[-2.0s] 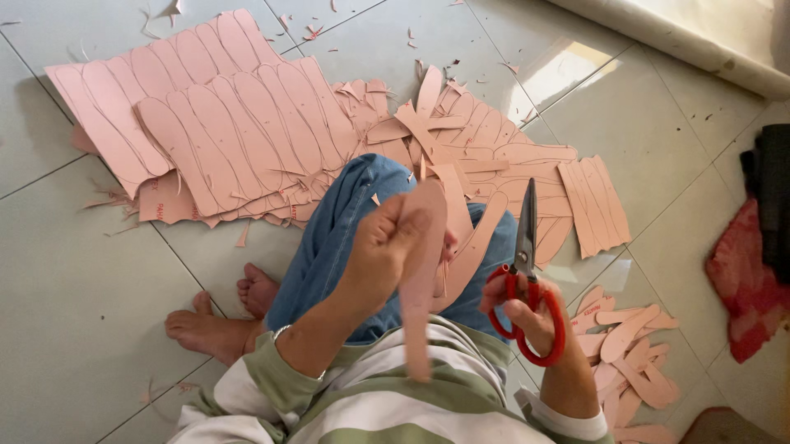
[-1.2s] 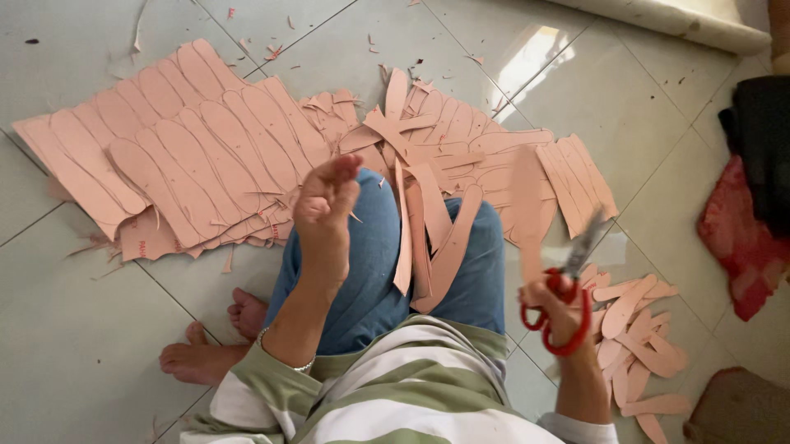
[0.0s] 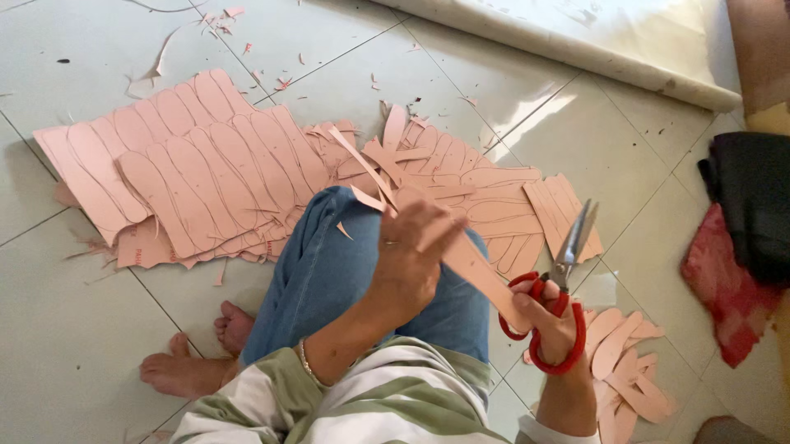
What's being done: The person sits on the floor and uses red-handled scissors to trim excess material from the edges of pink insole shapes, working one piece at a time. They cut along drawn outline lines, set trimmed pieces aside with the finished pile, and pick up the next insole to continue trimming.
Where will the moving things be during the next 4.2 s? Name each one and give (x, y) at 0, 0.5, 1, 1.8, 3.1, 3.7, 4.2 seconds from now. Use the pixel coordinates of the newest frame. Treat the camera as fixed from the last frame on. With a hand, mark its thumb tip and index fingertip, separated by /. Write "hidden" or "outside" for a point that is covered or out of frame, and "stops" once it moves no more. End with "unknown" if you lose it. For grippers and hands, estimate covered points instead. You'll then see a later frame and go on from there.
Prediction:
red-handled scissors: (558, 279) (506, 277) (456, 305) (454, 307) (458, 317) (457, 322) (482, 310)
pink outlined insole piece: (467, 261) (369, 191) (351, 190) (344, 201) (374, 183) (386, 189) (433, 228)
left hand: (432, 260)/(457, 225) (422, 248)/(430, 237) (432, 264)/(416, 236) (433, 267)/(418, 246) (436, 286)/(424, 242) (436, 290)/(422, 236) (439, 313)/(441, 273)
right hand: (524, 297)/(515, 294) (474, 292)/(466, 275) (455, 334)/(432, 301) (458, 338)/(434, 304) (476, 346)/(445, 342) (469, 338)/(444, 348) (454, 321)/(452, 327)

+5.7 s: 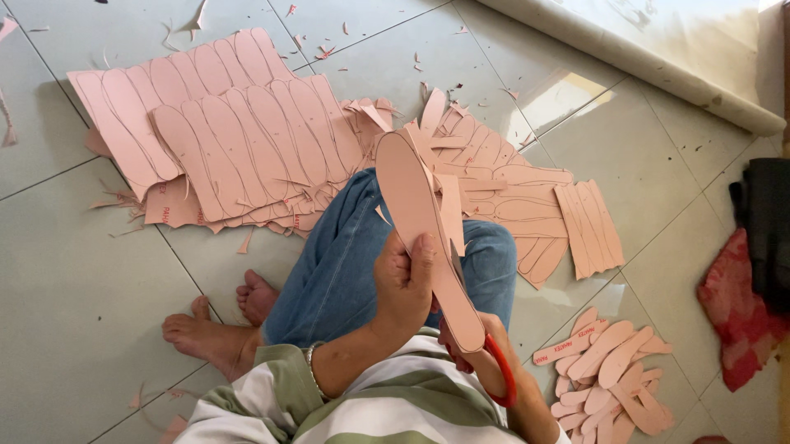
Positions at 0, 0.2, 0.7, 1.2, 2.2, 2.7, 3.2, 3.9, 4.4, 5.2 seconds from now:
red-handled scissors: (475, 323) (486, 330) (494, 335) (492, 334) (489, 325) (484, 318) (477, 318) (481, 313) (476, 312) (481, 308)
pink outlined insole piece: (426, 237) (430, 241) (446, 255) (450, 264) (460, 282) (460, 292) (454, 308) (461, 326) (453, 332) (457, 343)
left hand: (428, 241)/(433, 244) (431, 241)/(438, 253) (448, 255)/(455, 269) (451, 265)/(456, 283) (459, 279)/(464, 298) (457, 271)/(461, 285) (451, 254)/(456, 261) (464, 271)/(466, 286) (454, 250)/(450, 258) (462, 263)/(457, 267)
right hand: (451, 336)/(451, 344) (458, 328)/(458, 343) (456, 342)/(456, 343) (462, 336)/(456, 340) (461, 325)/(453, 326) (460, 320)/(451, 322) (453, 325)/(446, 330) (462, 322)/(454, 329) (457, 325)/(453, 333) (466, 315)/(460, 313)

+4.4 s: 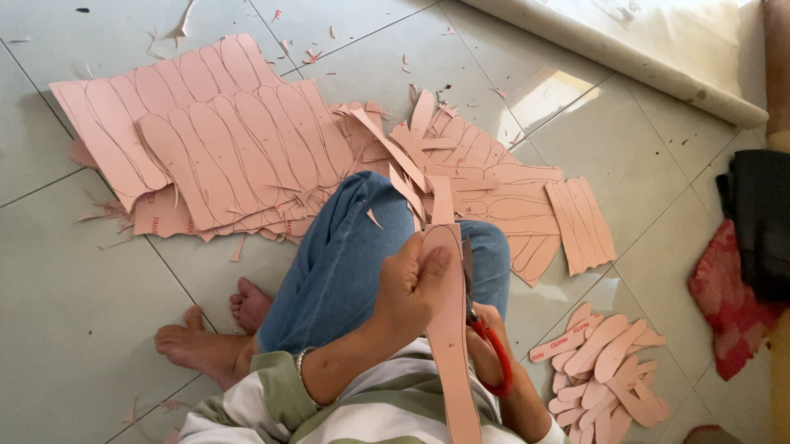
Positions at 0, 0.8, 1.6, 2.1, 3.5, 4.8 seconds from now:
red-handled scissors: (472, 312) (477, 307) (482, 302) (494, 285) (476, 285) (479, 301)
pink outlined insole piece: (449, 333) (453, 343) (452, 347) (451, 351) (366, 229) (356, 216)
left hand: (447, 251)/(444, 259) (456, 263)/(451, 268) (457, 266)/(449, 270) (462, 272)/(454, 276) (446, 244)/(451, 240) (445, 250)/(449, 245)
right hand: (454, 325)/(450, 333) (462, 315)/(456, 313) (473, 316)/(474, 331) (488, 302)/(502, 320) (475, 317)/(449, 281) (505, 325)/(463, 331)

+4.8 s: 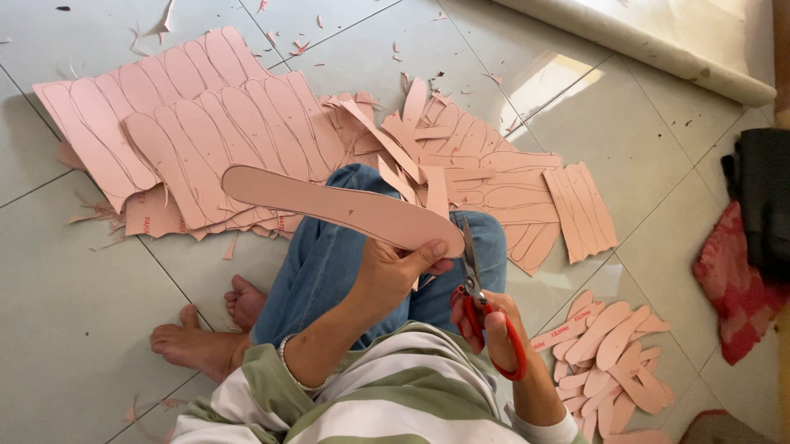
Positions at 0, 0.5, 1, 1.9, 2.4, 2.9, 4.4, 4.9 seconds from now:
red-handled scissors: (475, 292) (498, 272) (550, 270) (474, 263) (478, 265) (475, 269) (527, 287) (626, 389)
pink outlined insole piece: (348, 210) (399, 217) (453, 252) (471, 201) (461, 206) (473, 209) (497, 233) (649, 364)
left hand: (439, 242)/(443, 236) (457, 272)/(460, 269) (419, 233)/(421, 240) (442, 266)/(441, 264) (438, 256)/(447, 256) (439, 261)/(447, 245) (397, 221)/(404, 219) (404, 224)/(408, 202)
right hand: (501, 316)/(461, 323) (479, 282)/(467, 292) (523, 272)/(517, 272) (450, 272)/(444, 273) (452, 274)/(449, 272) (450, 278)/(451, 275) (507, 299)/(506, 297) (617, 335)/(621, 332)

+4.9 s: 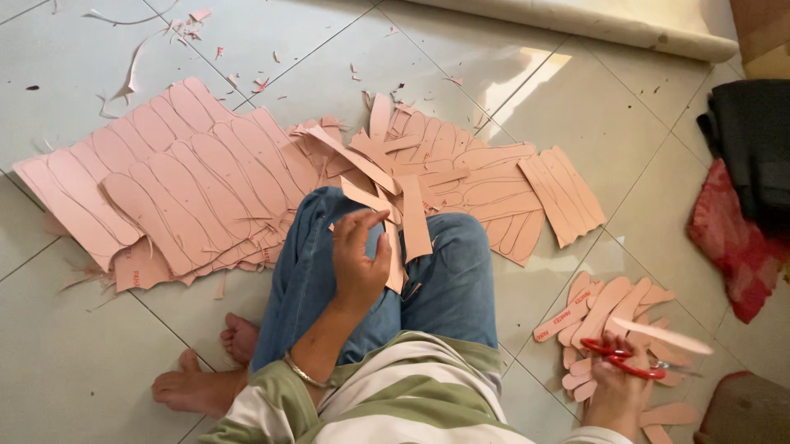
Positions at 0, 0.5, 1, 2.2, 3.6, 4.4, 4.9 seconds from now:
red-handled scissors: (642, 365) (578, 297) (562, 269) (574, 258) (466, 282) (467, 278) (511, 262)
pink insole strip printed PANATEX: (415, 216) (414, 207) (455, 230) (466, 251) (372, 177) (370, 132) (387, 209)
left hand: (386, 236)/(386, 215) (411, 248)/(411, 231) (381, 209)/(389, 201) (397, 236)/(402, 231) (311, 152)/(314, 166) (351, 201)/(348, 205) (340, 190)/(332, 193)
right hand: (623, 312)/(627, 308) (554, 283)/(545, 277) (548, 275)/(523, 269) (541, 278)/(533, 254) (456, 300)/(471, 281) (463, 297)/(477, 276) (487, 274)/(489, 258)

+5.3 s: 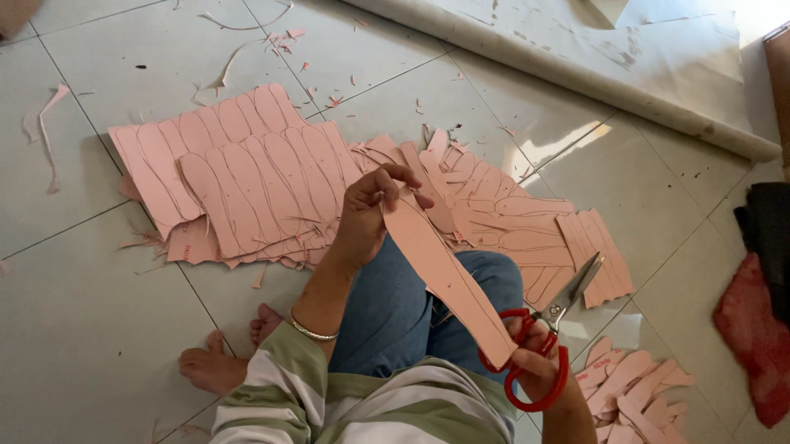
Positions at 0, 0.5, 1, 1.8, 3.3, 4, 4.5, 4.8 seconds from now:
red-handled scissors: (551, 321) (522, 306) (488, 338) (482, 329) (504, 355) (500, 363) (492, 371) (499, 378)
pink insole strip printed PANATEX: (444, 277) (477, 232) (435, 196) (400, 225) (455, 214) (461, 223) (433, 239) (446, 252)
left hand: (406, 199)/(390, 207) (479, 288)/(485, 270) (459, 271)/(457, 243) (473, 289)/(451, 263) (473, 303)/(473, 313) (475, 309)/(478, 317) (453, 283)/(455, 305) (466, 298)/(465, 316)
right hand: (518, 352)/(512, 335) (485, 313)/(494, 302) (471, 356)/(469, 333) (480, 356)/(459, 336) (526, 388)/(489, 379) (485, 377)/(481, 381) (478, 384)/(483, 393) (479, 387)/(481, 391)

